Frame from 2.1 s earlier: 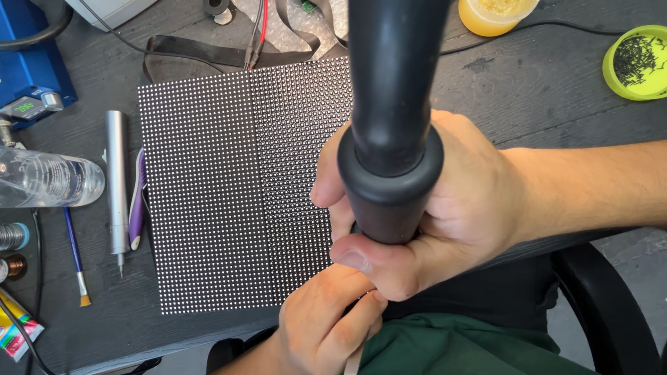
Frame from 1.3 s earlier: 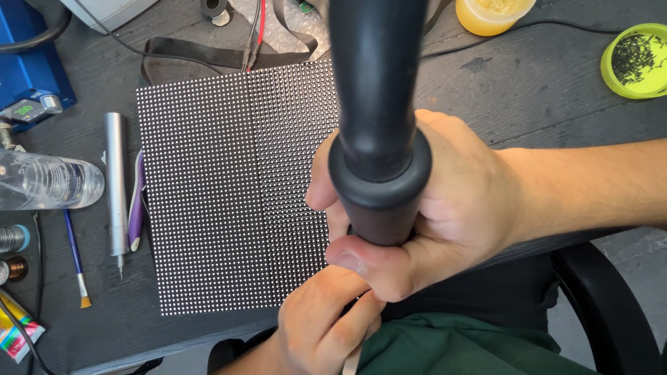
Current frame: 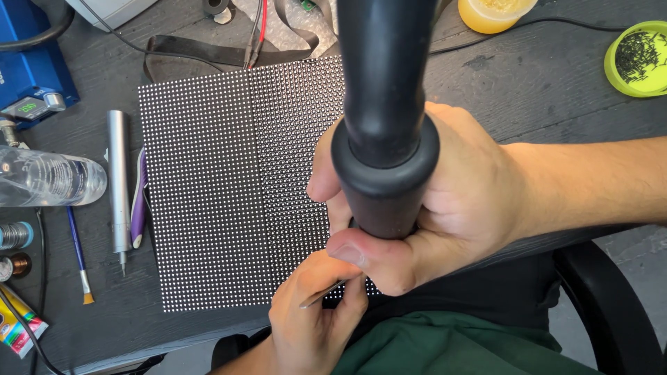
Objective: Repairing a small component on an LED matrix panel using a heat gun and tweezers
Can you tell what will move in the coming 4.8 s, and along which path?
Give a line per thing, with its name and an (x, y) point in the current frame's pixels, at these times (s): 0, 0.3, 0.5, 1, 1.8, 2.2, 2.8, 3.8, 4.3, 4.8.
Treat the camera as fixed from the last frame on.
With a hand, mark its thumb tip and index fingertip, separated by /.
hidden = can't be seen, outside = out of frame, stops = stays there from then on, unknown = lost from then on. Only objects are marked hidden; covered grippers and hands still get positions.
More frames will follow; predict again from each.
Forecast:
metal tweezers: (325, 292) (328, 292) (325, 292) (328, 305) (330, 314) stops
left hand: (358, 275)/(354, 269) (360, 278)/(354, 270) (359, 276)/(355, 268) (362, 279)/(357, 275) (365, 279)/(361, 280) stops

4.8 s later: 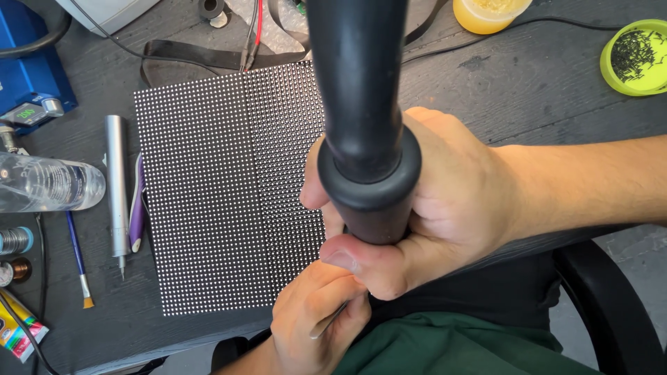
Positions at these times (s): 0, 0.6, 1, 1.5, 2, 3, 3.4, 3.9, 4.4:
black heat gun: (369, 181) (363, 174) (374, 165) (368, 175) (370, 169) (370, 168) (371, 171) stops
metal tweezers: (329, 319) (328, 319) (329, 321) (330, 323) (325, 305) (322, 299) (323, 303) (326, 311) (332, 330)

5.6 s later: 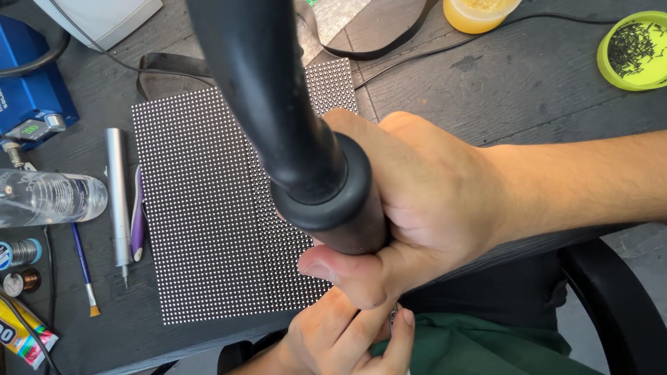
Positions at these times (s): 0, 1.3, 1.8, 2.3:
left hand: (386, 311)/(407, 315) (393, 309)/(421, 308) (395, 305)/(424, 304) (394, 304)/(426, 305)
right hand: (315, 257)/(313, 172) (318, 254)/(305, 160) stops

